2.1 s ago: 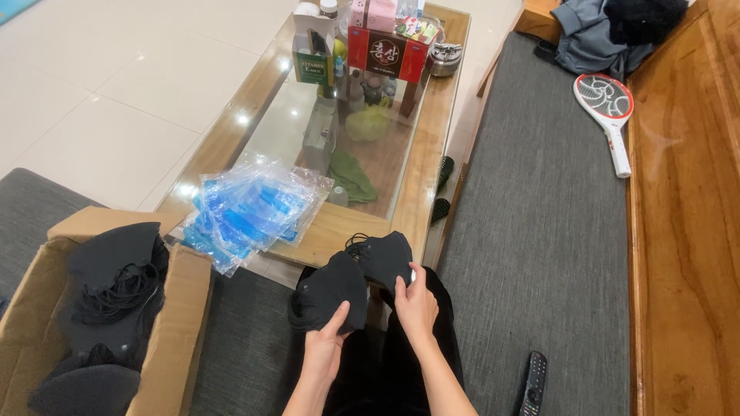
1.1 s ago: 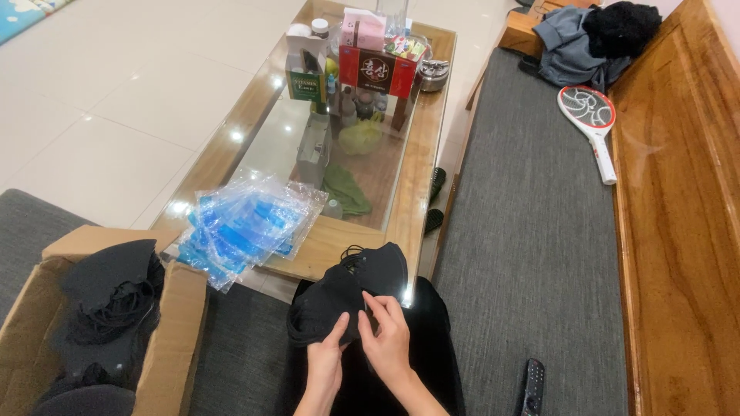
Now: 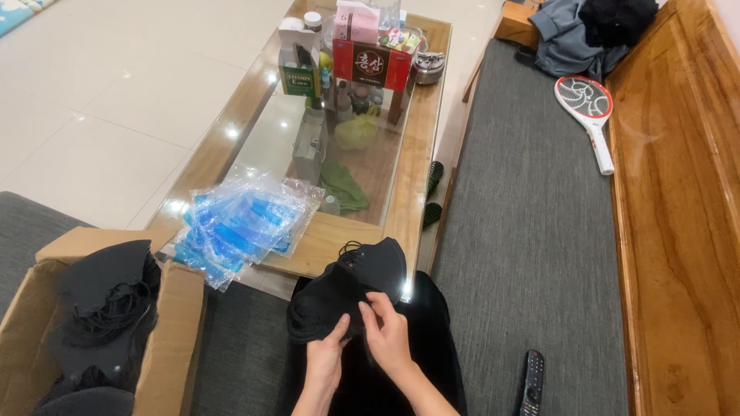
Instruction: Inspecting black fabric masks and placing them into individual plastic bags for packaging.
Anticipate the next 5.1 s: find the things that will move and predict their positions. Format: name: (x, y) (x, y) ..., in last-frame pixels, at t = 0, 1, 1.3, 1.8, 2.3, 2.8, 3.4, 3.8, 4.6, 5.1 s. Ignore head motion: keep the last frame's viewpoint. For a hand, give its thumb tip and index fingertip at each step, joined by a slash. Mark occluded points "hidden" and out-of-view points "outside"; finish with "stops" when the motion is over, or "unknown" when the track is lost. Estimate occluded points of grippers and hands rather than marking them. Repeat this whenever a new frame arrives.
black fabric mask: (332, 300) (377, 267) (376, 266) (377, 266) (377, 266) (377, 266) hidden hidden hidden hidden
black fabric mask: hidden hidden hidden hidden (327, 302) (324, 304) (362, 272) (374, 268) stops
left hand: (347, 316)/(331, 298) (339, 316)/(329, 301) (342, 317)/(336, 305) (349, 319)/(343, 307) (347, 317)/(336, 300) (348, 318)/(336, 303) (331, 316)/(321, 306) (338, 318)/(324, 305) (345, 319)/(329, 303) (346, 318)/(332, 303)
right hand: (363, 306)/(363, 301) (393, 281)/(405, 266) (390, 283)/(398, 267) (393, 280)/(399, 266) (365, 305)/(361, 292) (354, 317)/(356, 310) (386, 285)/(387, 286) (395, 278)/(400, 275) (391, 288)/(394, 277) (392, 288)/(394, 276)

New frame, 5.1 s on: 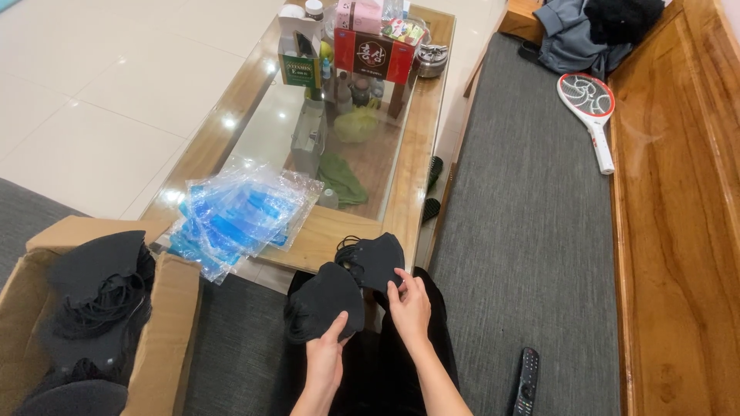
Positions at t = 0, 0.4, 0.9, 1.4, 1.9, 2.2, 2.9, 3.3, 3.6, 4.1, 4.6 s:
stack of black fabric masks: (325, 303) (326, 303) (323, 303) (316, 310) (310, 306) (315, 306) (321, 304) (324, 305) (323, 303) (322, 304) (317, 309)
black fabric mask: hidden hidden (327, 300) (340, 294) (376, 263) stops
left hand: (345, 313)/(331, 298) (347, 313)/(333, 298) (347, 312)/(333, 297) (350, 315)/(337, 297) (331, 313)/(314, 302) (336, 315)/(318, 301) (341, 313)/(324, 297) (343, 313)/(331, 299) (344, 313)/(333, 301) (346, 313)/(331, 298) (348, 314)/(338, 301)
right hand: (391, 284)/(394, 272) (374, 293)/(368, 286) (360, 307)/(361, 290) (368, 302)/(369, 300) (393, 273)/(400, 281) (393, 274)/(400, 270) (391, 276)/(401, 262) (391, 276)/(399, 262) (392, 277)/(400, 262) (361, 300)/(356, 292) (353, 311)/(353, 307)

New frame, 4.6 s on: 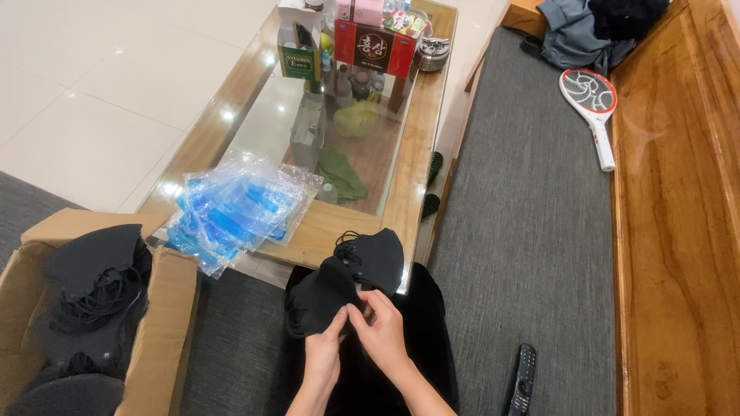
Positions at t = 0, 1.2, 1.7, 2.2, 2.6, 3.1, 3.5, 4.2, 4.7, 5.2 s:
black fabric mask: (326, 296) (375, 257) (374, 257) (375, 257) (375, 257) (375, 257) (375, 257) (375, 257) hidden hidden
black fabric mask: hidden hidden hidden hidden hidden hidden (318, 296) (344, 281) (374, 259) (375, 261)
left hand: (346, 309)/(337, 296) (338, 307)/(326, 289) (341, 307)/(330, 288) (343, 306)/(334, 289) (340, 305)/(331, 287) (341, 307)/(322, 288) (340, 306)/(320, 286) (341, 307)/(323, 287) (333, 306)/(317, 289) (340, 306)/(326, 289)
right hand: (351, 306)/(352, 302) (391, 269)/(401, 258) (390, 272)/(401, 257) (389, 271)/(399, 254) (390, 271)/(401, 254) (361, 295)/(357, 284) (349, 311)/(352, 286) (374, 284)/(376, 283) (398, 264)/(398, 270) (395, 268)/(402, 265)

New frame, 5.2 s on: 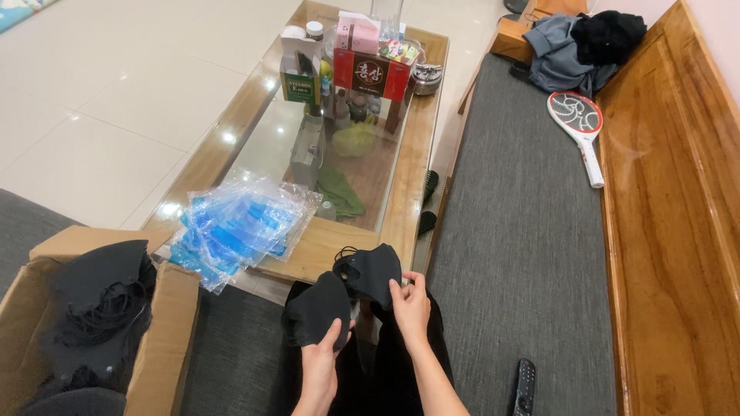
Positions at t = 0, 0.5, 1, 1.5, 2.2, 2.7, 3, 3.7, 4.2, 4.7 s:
black fabric mask: hidden hidden (320, 311) (342, 297) (371, 272) (373, 271) (376, 269) (376, 269) (376, 269) hidden
black fabric mask: hidden hidden hidden hidden hidden hidden hidden (320, 309) (346, 296) (371, 272)
right hand: (393, 282)/(400, 279) (360, 315)/(353, 307) (350, 325)/(350, 305) (368, 306)/(368, 305) (395, 280)/(396, 275) (393, 282)/(400, 267) (366, 304)/(359, 302) (347, 323)/(346, 319) (372, 300)/(374, 296) (395, 281)/(396, 280)

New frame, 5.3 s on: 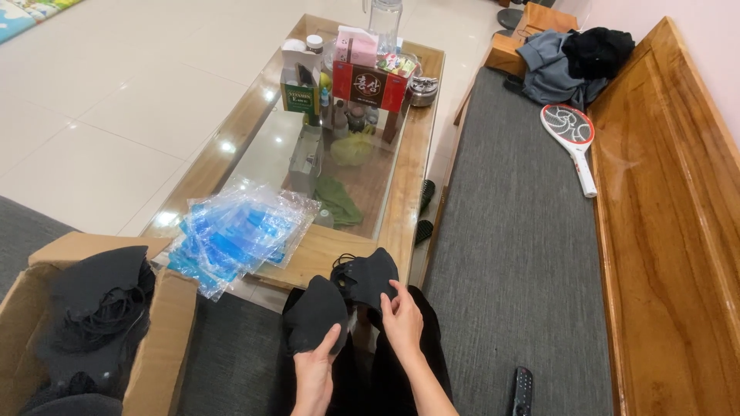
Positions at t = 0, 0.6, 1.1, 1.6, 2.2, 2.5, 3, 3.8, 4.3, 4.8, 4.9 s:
black fabric mask: hidden hidden (319, 314) (330, 311) (369, 279) (370, 279) (370, 279) (372, 279) (372, 279) hidden hidden
black fabric mask: hidden hidden hidden hidden hidden hidden hidden (315, 315) (327, 310) (366, 275) (367, 277)
left hand: (337, 327)/(319, 309) (339, 328)/(324, 309) (340, 329)/(328, 314) (342, 330)/(329, 312) (326, 328)/(324, 318) (328, 327)/(325, 315) (334, 329)/(333, 319) (336, 330)/(326, 316) (344, 332)/(333, 313) (321, 327)/(326, 322) (324, 327)/(331, 325)
right hand: (384, 296)/(389, 283) (355, 317)/(351, 304) (344, 331)/(343, 314) (358, 320)/(357, 317) (391, 288)/(391, 287) (386, 290)/(394, 280) (383, 293)/(390, 281) (341, 332)/(342, 307) (355, 319)/(354, 315) (385, 287)/(384, 285) (391, 285)/(390, 285)

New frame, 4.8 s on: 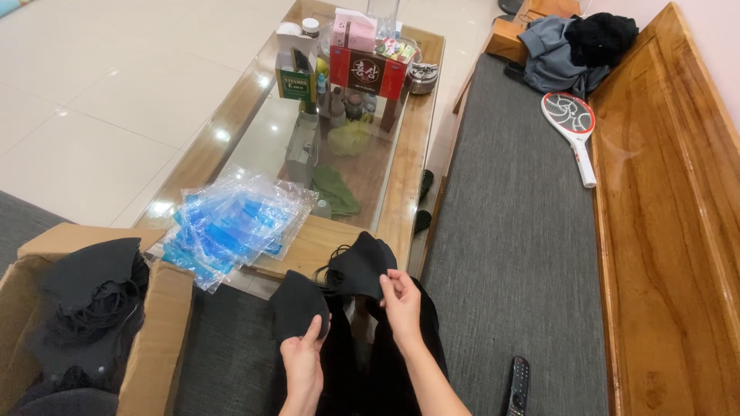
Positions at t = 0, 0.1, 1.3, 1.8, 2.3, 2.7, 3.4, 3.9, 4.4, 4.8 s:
stack of black fabric masks: (299, 307) (302, 308) (319, 305) (331, 302) (343, 296) (342, 295) (315, 303) (310, 303) (322, 302) (330, 299)
black fabric mask: hidden hidden hidden hidden hidden hidden (329, 295) (368, 269) stops
left hand: (319, 317)/(324, 313) (322, 318)/(329, 315) (339, 318)/(329, 343) (348, 316)/(343, 329) (356, 310)/(359, 318) (358, 308)/(339, 333) (348, 313)/(326, 343) (326, 309)/(333, 312) (336, 311)/(338, 313) (342, 313)/(336, 318)
right hand: (383, 278)/(383, 276) (390, 276)/(389, 276) (386, 284)/(390, 272) (386, 284)/(390, 273) (386, 283)/(389, 273) (381, 293)/(372, 287) (360, 304)/(358, 299) (391, 275)/(392, 275) (387, 281)/(392, 271) (386, 282)/(391, 272)

